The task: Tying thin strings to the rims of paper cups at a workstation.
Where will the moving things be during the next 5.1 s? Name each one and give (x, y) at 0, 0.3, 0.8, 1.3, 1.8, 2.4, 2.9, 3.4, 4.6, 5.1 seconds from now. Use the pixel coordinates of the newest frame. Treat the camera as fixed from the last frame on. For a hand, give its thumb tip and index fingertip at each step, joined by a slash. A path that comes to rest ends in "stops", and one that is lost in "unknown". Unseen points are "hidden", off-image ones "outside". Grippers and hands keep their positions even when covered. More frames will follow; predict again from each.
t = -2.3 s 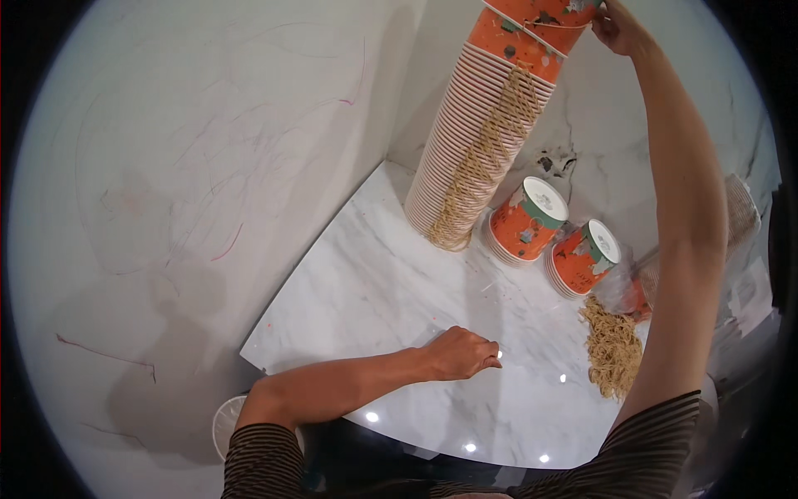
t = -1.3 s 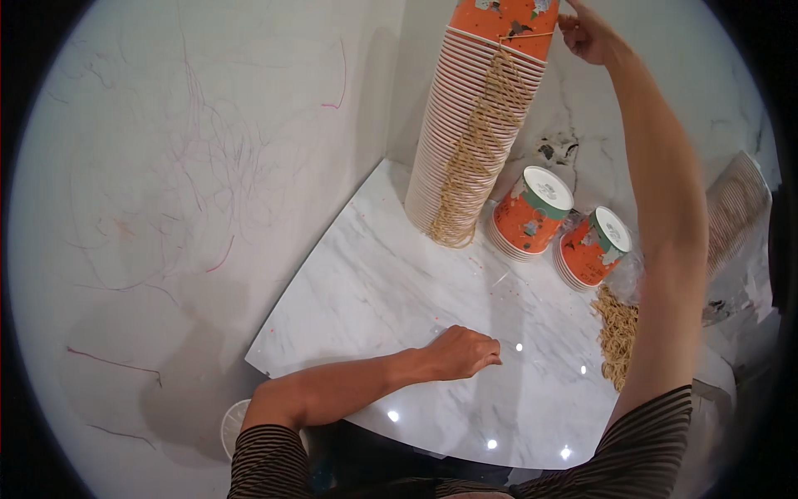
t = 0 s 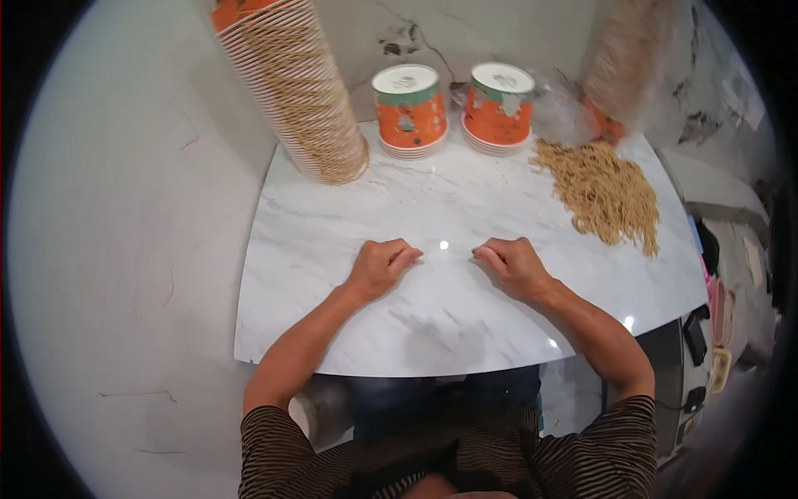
orange trick-or-treat paper cup: (500, 104) (500, 104) (500, 104) (500, 104) (504, 108) (504, 110) (502, 110) (503, 102) (465, 210) (457, 208)
left hand: (413, 251)/(413, 257) (410, 254)/(406, 266) (421, 255)/(406, 261) (419, 239)/(403, 248) (512, 112)/(513, 93) (507, 93)/(501, 90) (504, 94)/(498, 90) (503, 84)/(499, 80) (395, 228)/(409, 229) (374, 253)/(364, 226)
right hand: (476, 254)/(478, 254) (464, 277)/(470, 278) (462, 271)/(473, 278) (459, 281)/(469, 282) (458, 282)/(469, 285) (510, 184)/(514, 170) (505, 182)/(509, 161) (501, 175)/(503, 155) (531, 230)/(531, 187) (519, 247)/(523, 206)

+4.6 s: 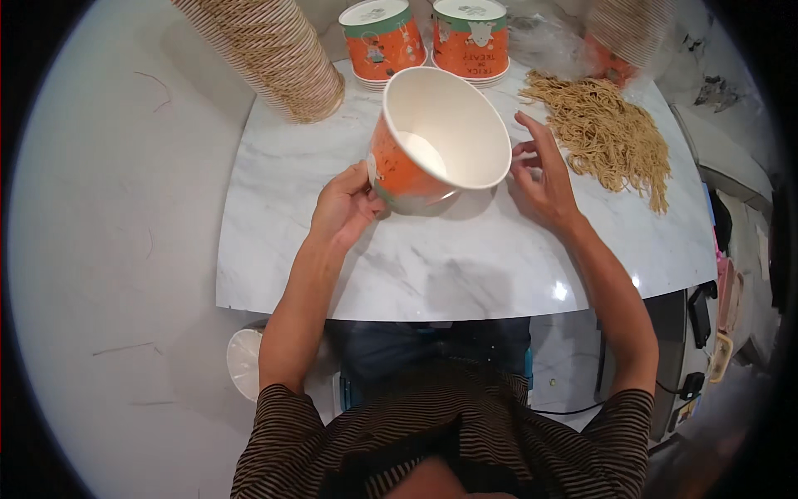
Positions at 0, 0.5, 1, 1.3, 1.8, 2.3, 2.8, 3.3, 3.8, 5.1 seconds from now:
thin tan string: hidden hidden hidden hidden hidden (596, 138) (587, 135) (577, 152) (570, 164) (431, 296)
left hand: (363, 161)/(379, 161) (332, 186)/(320, 159) (363, 192)/(380, 176) (479, 254)/(506, 247) (575, 164)/(573, 145) (595, 151)/(591, 147) (582, 148)/(584, 154) (573, 149)/(577, 153) (548, 210)/(536, 217) (445, 247)/(445, 238)
right hand: (518, 163)/(516, 115) (501, 180)/(501, 132) (572, 139)/(569, 132) (584, 140)/(588, 143) (603, 132)/(597, 137) (609, 127)/(602, 135) (601, 126)/(588, 128) (595, 133)/(584, 129) (597, 136)/(585, 135) (463, 243)/(462, 242)

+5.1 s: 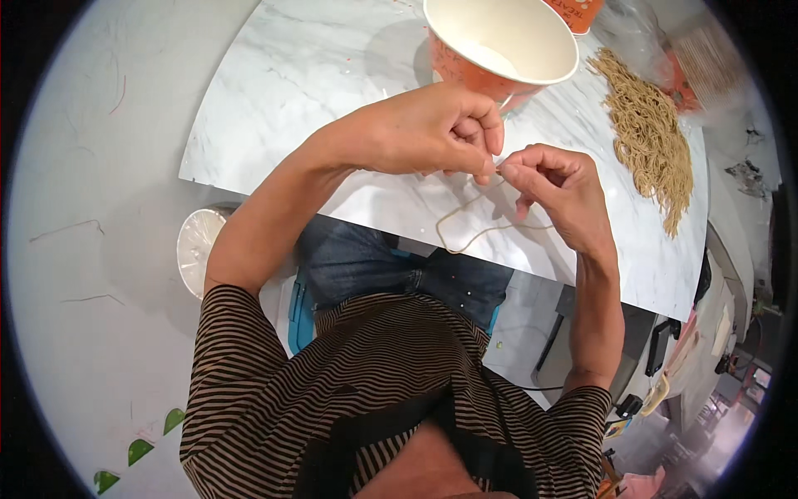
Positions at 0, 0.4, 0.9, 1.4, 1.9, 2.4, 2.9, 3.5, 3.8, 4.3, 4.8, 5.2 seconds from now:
orange trick-or-treat paper cup: (496, 47) (496, 47) (499, 52) (501, 59) (501, 60) (508, 63) (489, 66) (420, 66) stops
thin tan string: (449, 217) (458, 214) (486, 188) (500, 182) (497, 182) (498, 182) (506, 181) (521, 175) (534, 170) (537, 171) (556, 179) (560, 167)
left hand: (491, 166)/(490, 156) (482, 85)/(489, 62) (497, 105)/(518, 83) (506, 122)/(521, 88) (510, 125)/(525, 92) (530, 119)/(543, 89) (539, 105)/(544, 102) (513, 66)/(505, 76) (539, 79)/(527, 90) (573, 98)/(576, 81) (565, 142)/(561, 130) (579, 127)/(568, 129)
right hand: (504, 170)/(498, 169) (523, 163)/(520, 165) (562, 122)/(558, 126) (548, 135)/(552, 137) (546, 133)/(547, 132) (547, 128)/(546, 128) (548, 126)/(548, 125) (562, 127)/(560, 107) (541, 125)/(544, 98) (555, 122)/(548, 107) (587, 134)/(575, 118) (584, 136)/(572, 122)

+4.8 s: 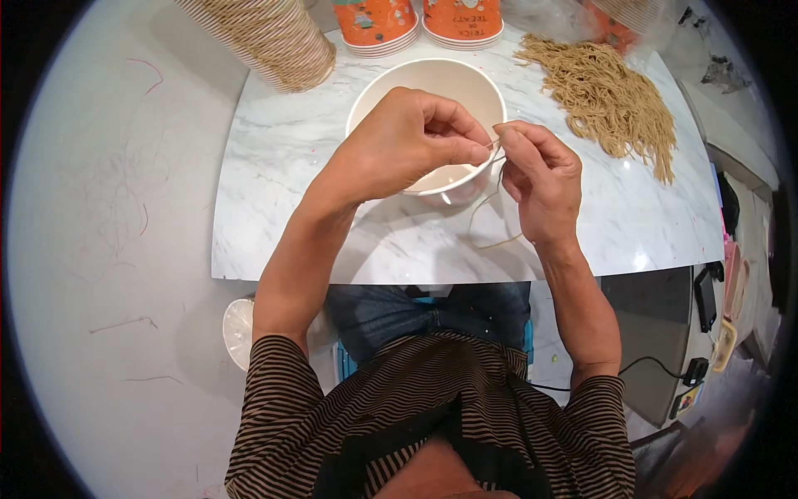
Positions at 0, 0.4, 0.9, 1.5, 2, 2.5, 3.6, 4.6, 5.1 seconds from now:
thin tan string: (493, 191) (492, 178) (502, 169) (483, 123) (467, 139) (467, 142) (481, 163) (487, 166) (481, 151)
left hand: (483, 155)/(480, 145) (480, 138)/(476, 144) (463, 132)/(456, 133) (461, 143)/(455, 158) (460, 122)/(456, 138) (450, 137)/(455, 114) (449, 146)/(456, 138) (460, 135)/(462, 134) (460, 137)/(461, 132)
right hand: (504, 136)/(491, 127) (509, 137)/(499, 130) (516, 164)/(515, 147) (514, 123)/(502, 126) (468, 162)/(462, 149) (470, 153)/(468, 161) (486, 143)/(472, 158) (473, 151)/(471, 151) (475, 146)/(472, 149)

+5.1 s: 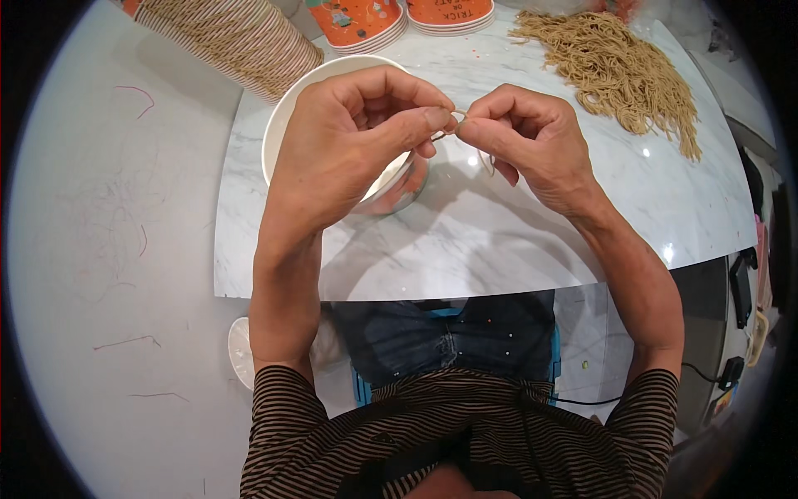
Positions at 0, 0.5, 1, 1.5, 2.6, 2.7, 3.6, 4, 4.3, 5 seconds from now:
left hand: (437, 116)/(440, 111) (431, 121)/(441, 104) (440, 131)/(440, 130) (456, 113)/(450, 123) (457, 105)/(446, 111) (455, 105)/(445, 111) (419, 82)/(421, 67) (399, 86)/(413, 71) (393, 93)/(411, 78) (429, 142)/(424, 122)
right hand: (461, 127)/(461, 133) (464, 138)/(466, 134) (472, 140)/(479, 141) (463, 134)/(467, 130) (464, 138)/(468, 122) (467, 132)/(470, 120) (471, 137)/(471, 136) (477, 136)/(475, 142) (483, 130)/(480, 141) (477, 124)/(476, 128)

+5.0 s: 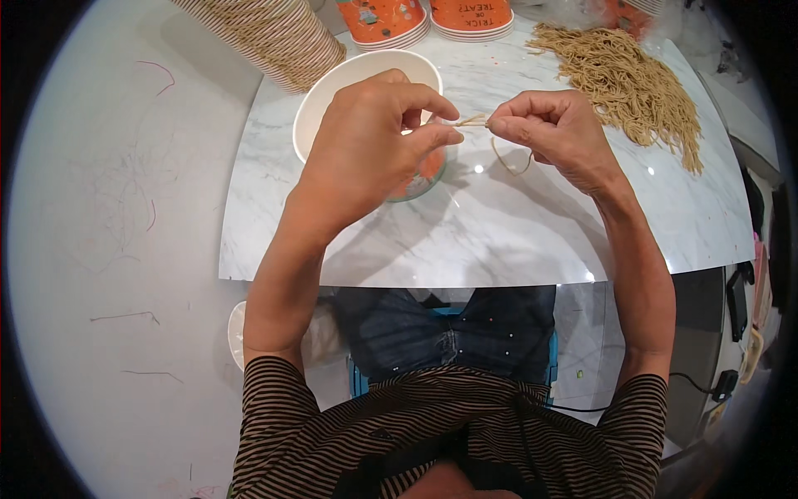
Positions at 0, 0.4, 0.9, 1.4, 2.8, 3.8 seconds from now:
orange trick-or-treat paper cup: (372, 122) (380, 118) (390, 120) (376, 118) (371, 119) (281, 157)
thin tan string: (487, 125) (490, 121) (537, 75) (550, 66) (447, 138) (473, 139)
left hand: (450, 135)/(447, 117) (458, 132)/(453, 123) (448, 124)/(442, 115) (439, 129)/(443, 120) (419, 108)/(410, 70) (278, 156)/(283, 144)
right hand: (495, 123)/(493, 128) (500, 116)/(496, 120) (550, 73)/(535, 69) (579, 52)/(564, 47) (466, 163)/(465, 174) (567, 142)/(560, 139)

